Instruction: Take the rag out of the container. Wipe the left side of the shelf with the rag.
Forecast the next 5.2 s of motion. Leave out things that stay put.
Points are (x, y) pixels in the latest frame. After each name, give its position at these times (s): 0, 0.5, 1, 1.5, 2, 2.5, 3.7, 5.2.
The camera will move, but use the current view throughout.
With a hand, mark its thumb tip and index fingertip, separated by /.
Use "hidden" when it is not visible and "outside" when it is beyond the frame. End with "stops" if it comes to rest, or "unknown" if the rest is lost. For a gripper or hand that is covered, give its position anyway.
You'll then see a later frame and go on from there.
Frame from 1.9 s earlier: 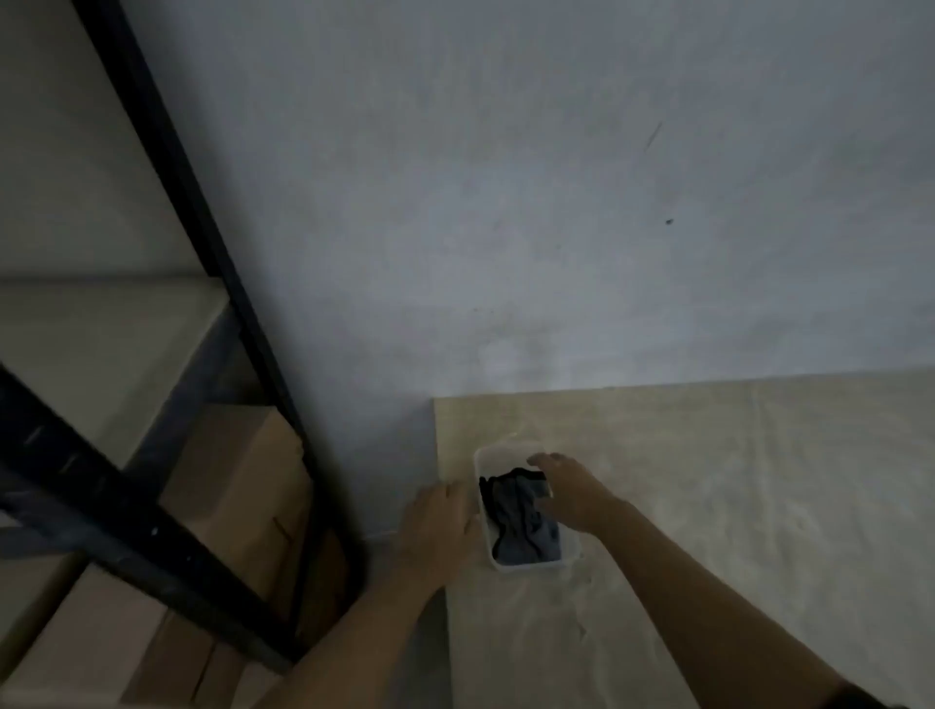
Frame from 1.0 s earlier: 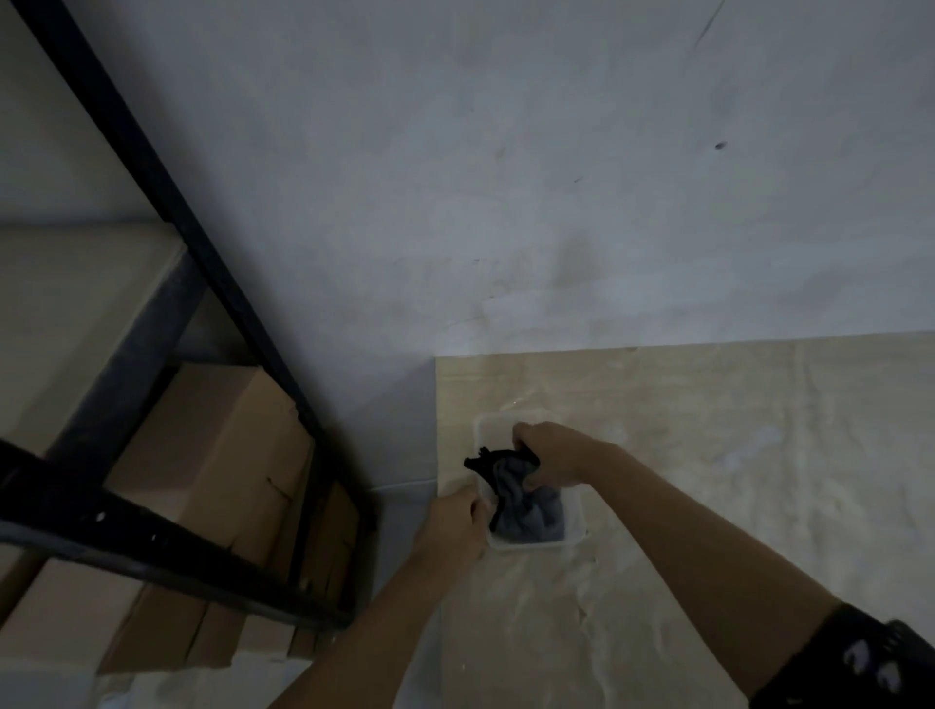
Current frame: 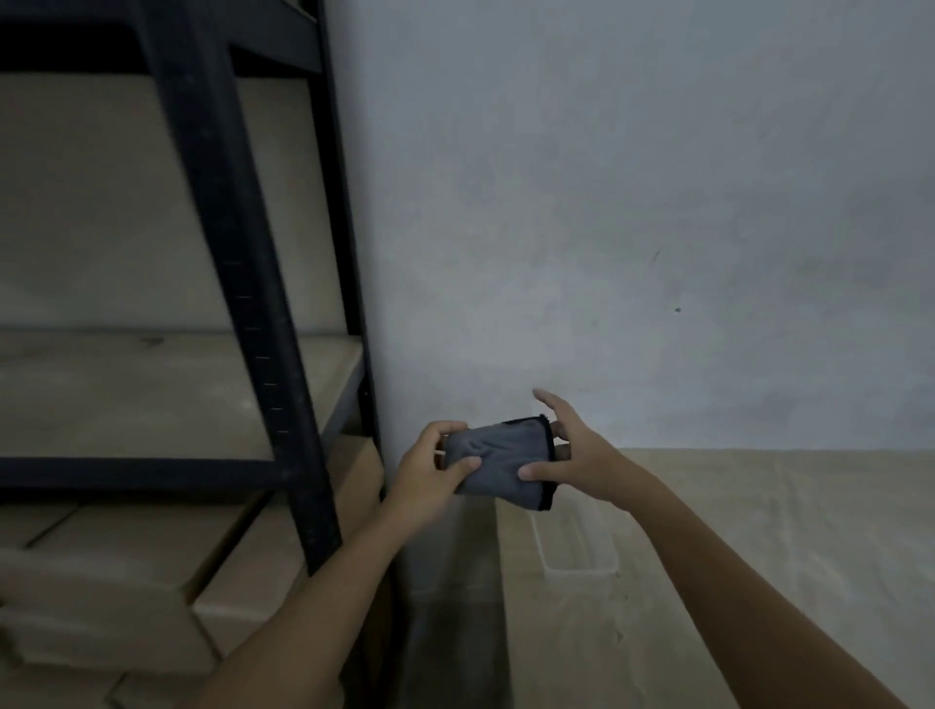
gray rag with black trim: (501, 460) (137, 511) outside outside outside outside outside outside
left hand: (477, 455)/(467, 426) (136, 450)/(181, 457) outside outside outside outside outside outside
right hand: (516, 469)/(530, 393) (188, 496)/(209, 499) (15, 422)/(54, 401) outside outside outside outside outside

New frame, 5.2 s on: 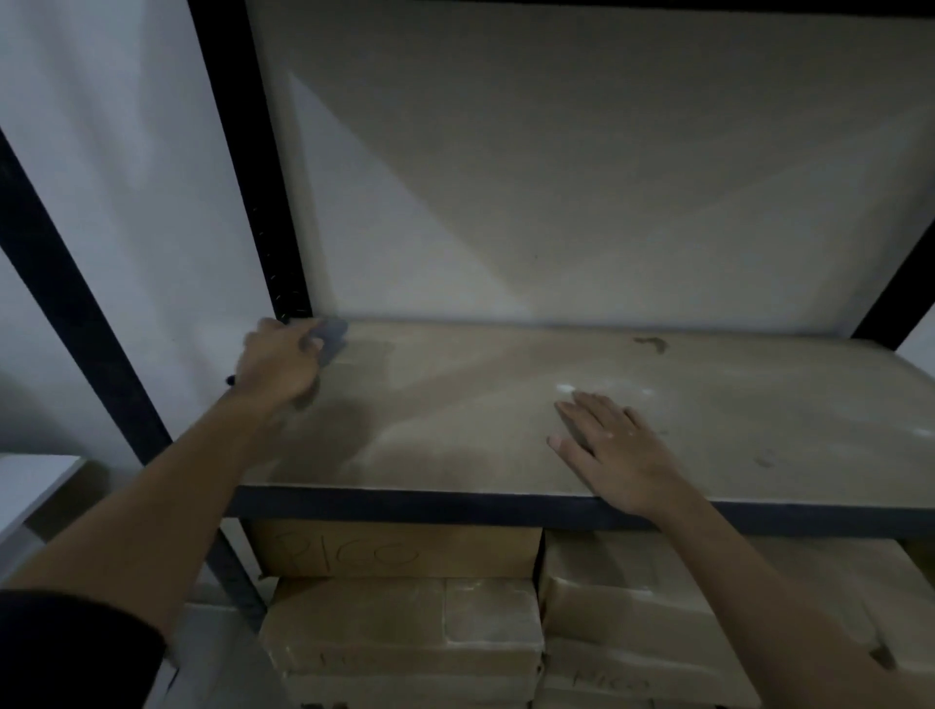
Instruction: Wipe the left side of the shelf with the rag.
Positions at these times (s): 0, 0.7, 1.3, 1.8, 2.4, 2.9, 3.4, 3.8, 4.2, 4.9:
gray rag with black trim: (310, 345) (357, 337) (449, 357) (484, 356) (455, 313) (377, 321) (364, 327) (412, 382) (365, 387) (335, 411)
left hand: (313, 335)/(319, 325) (373, 339)/(366, 326) (443, 354)/(456, 343) (479, 348)/(494, 341) (461, 316)/(469, 300) (382, 317)/(385, 307) (372, 320)/(376, 310) (404, 376)/(423, 358) (369, 390)/(380, 369) (335, 403)/(338, 386)
right hand: (556, 433)/(558, 394) (556, 432)/(559, 395) (555, 432)/(557, 394) (554, 432)/(556, 396) (555, 432)/(558, 394) (555, 431)/(556, 393) (554, 431)/(555, 396) (555, 434)/(555, 397) (556, 433)/(557, 396) (642, 459)/(639, 423)

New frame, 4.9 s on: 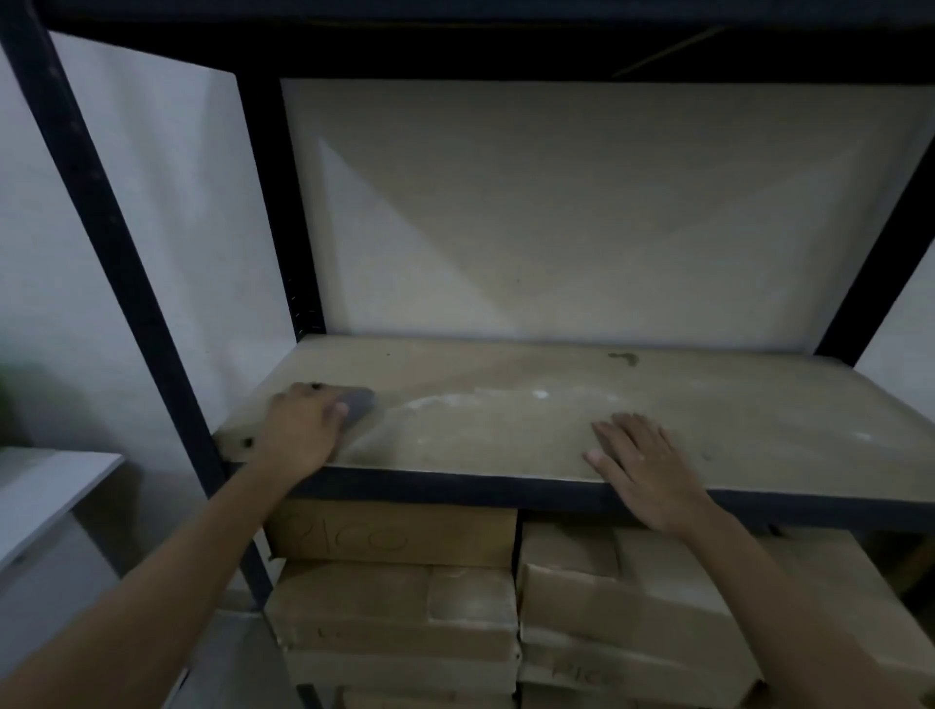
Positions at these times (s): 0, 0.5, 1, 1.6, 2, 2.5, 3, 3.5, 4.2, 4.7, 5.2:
gray rag with black trim: (337, 405) (370, 427) (409, 439) (384, 419) (406, 417) (362, 391) (395, 390) (415, 410) (308, 416) (388, 412) (422, 412)
left hand: (337, 397)/(341, 385) (369, 417)/(366, 406) (403, 435)/(406, 419) (387, 419)/(379, 401) (410, 426)/(415, 403) (364, 388)/(369, 379) (399, 380)/(403, 375) (415, 402)/(423, 389) (315, 413)/(301, 403) (394, 411)/(378, 400) (425, 407)/(417, 393)
right hand: (593, 448)/(597, 421) (615, 453)/(616, 422) (616, 457)/(613, 425) (609, 457)/(612, 425) (593, 439)/(602, 422) (579, 428)/(589, 405) (579, 427)/(589, 402) (582, 428)/(591, 401) (629, 436)/(636, 419) (630, 435)/(634, 413) (622, 429)/(628, 415)

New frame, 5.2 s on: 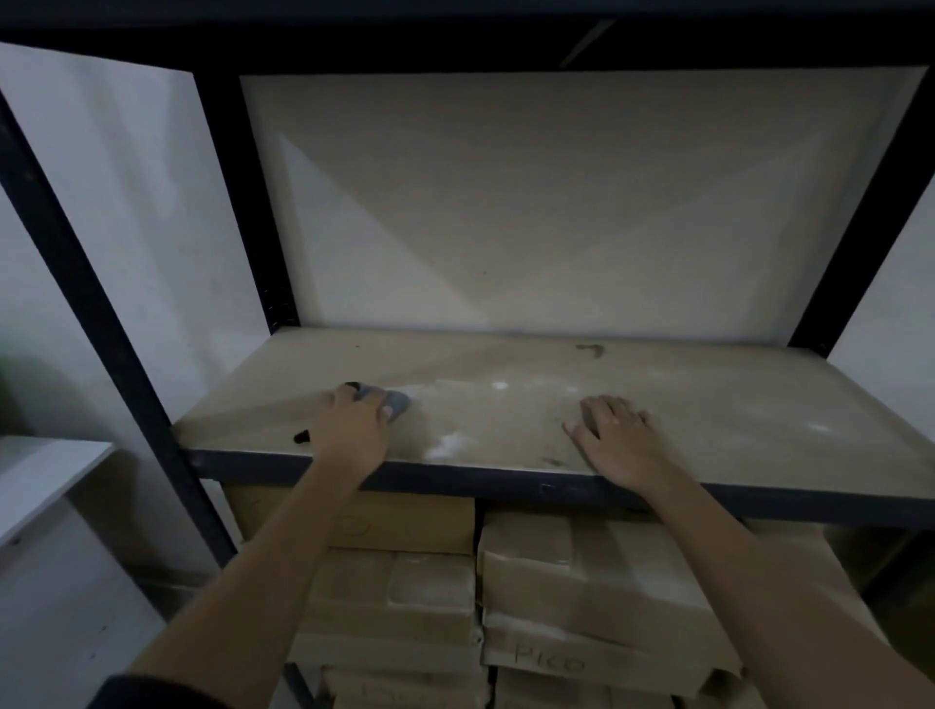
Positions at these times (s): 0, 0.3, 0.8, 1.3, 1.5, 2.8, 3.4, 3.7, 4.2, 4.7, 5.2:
gray rag with black trim: (377, 403) (443, 438) (416, 411) (429, 401) (345, 358) (461, 390) (386, 367) (455, 405) (410, 404) (442, 414) (445, 429)
left hand: (378, 398)/(374, 385) (438, 433)/(452, 417) (409, 402)/(428, 394) (429, 395)/(437, 380) (351, 355)/(341, 351) (459, 382)/(472, 370) (389, 362)/(388, 353) (449, 403)/(458, 390) (414, 405)/(413, 389) (447, 413)/(444, 391) (452, 429)/(452, 410)
right hand: (570, 420)/(582, 406) (569, 420)/(582, 402) (563, 413)/(575, 404) (554, 415)/(570, 393) (554, 414)/(569, 390) (553, 415)/(568, 391) (554, 414)/(567, 391) (555, 415)/(568, 392) (600, 432)/(611, 409) (610, 439)/(620, 416) (622, 451)/(633, 425)

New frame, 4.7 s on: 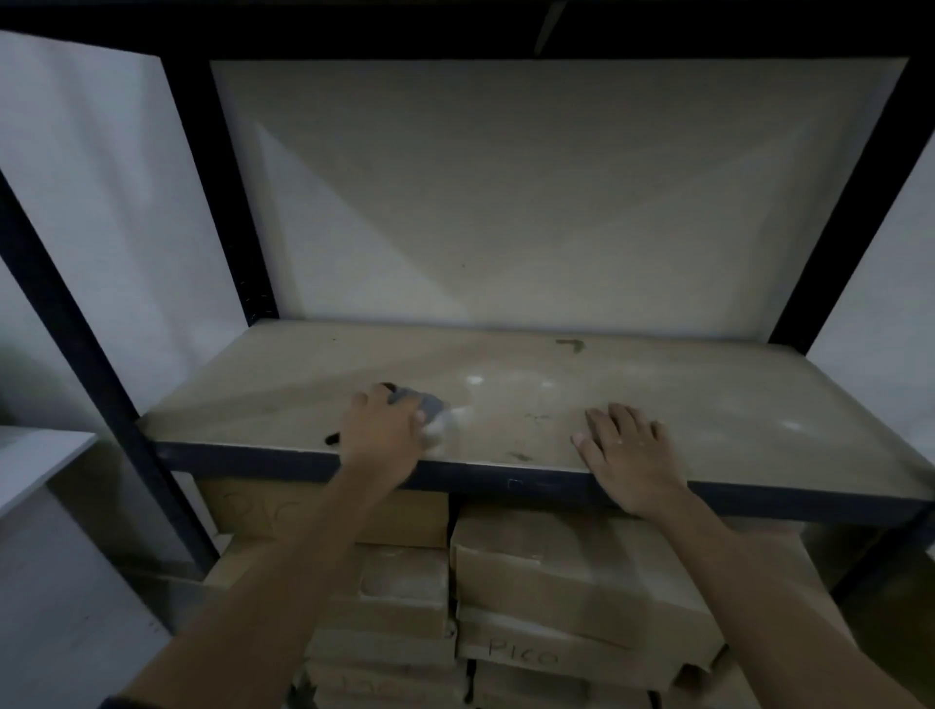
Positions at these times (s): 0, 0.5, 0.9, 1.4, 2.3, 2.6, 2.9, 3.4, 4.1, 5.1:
gray rag with black trim: (411, 408) (412, 423) (400, 416) (428, 427) (396, 360) (468, 403) (410, 351) (413, 344) (473, 379) (422, 385)
left hand: (414, 407)/(414, 385) (417, 423)/(420, 404) (404, 412)/(402, 393) (431, 427)/(431, 407) (396, 354)/(395, 346) (465, 403)/(479, 391) (415, 354)/(408, 348) (420, 343)/(416, 341) (475, 381)/(482, 368) (434, 385)/(428, 373)
right hand: (578, 434)/(590, 411) (588, 447)/(603, 421) (586, 447)/(602, 418) (586, 445)/(601, 417) (586, 416)/(604, 398) (587, 415)/(605, 397) (586, 416)/(605, 397) (586, 415)/(605, 396) (587, 415)/(605, 395) (635, 444)/(647, 419)

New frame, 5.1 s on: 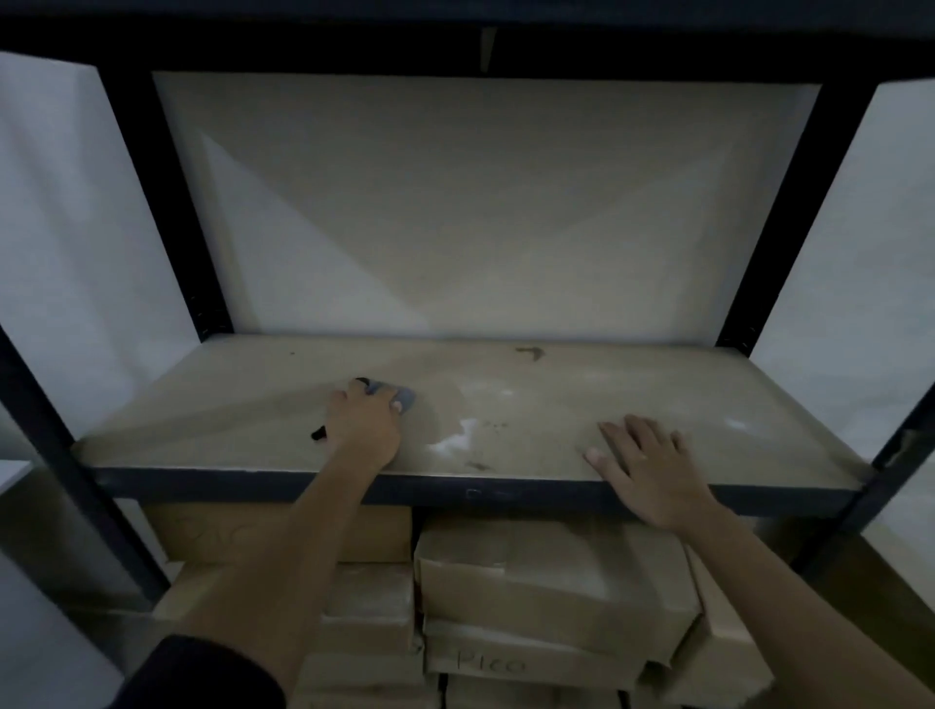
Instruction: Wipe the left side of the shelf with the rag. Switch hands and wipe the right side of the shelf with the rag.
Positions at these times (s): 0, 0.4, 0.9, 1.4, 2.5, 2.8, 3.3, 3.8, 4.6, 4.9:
gray rag with black trim: (381, 398) (395, 403) (432, 430) (423, 430) (409, 404) (467, 431) (423, 434) (415, 412) (448, 391) (453, 396)
left hand: (393, 397)/(388, 385) (394, 394)/(394, 386) (435, 428)/(435, 412) (421, 427)/(423, 409) (410, 399)/(406, 386) (479, 430)/(475, 413) (319, 398)/(317, 396) (310, 406)/(309, 404) (313, 406)/(308, 403) (322, 414)/(321, 398)
right hand: (589, 448)/(602, 423) (592, 448)/(601, 419) (592, 449)/(602, 425) (593, 450)/(603, 428) (589, 424)/(595, 403) (593, 427)/(598, 406) (396, 426)/(421, 421) (407, 419)/(416, 380) (444, 395)/(435, 378) (452, 404)/(443, 390)

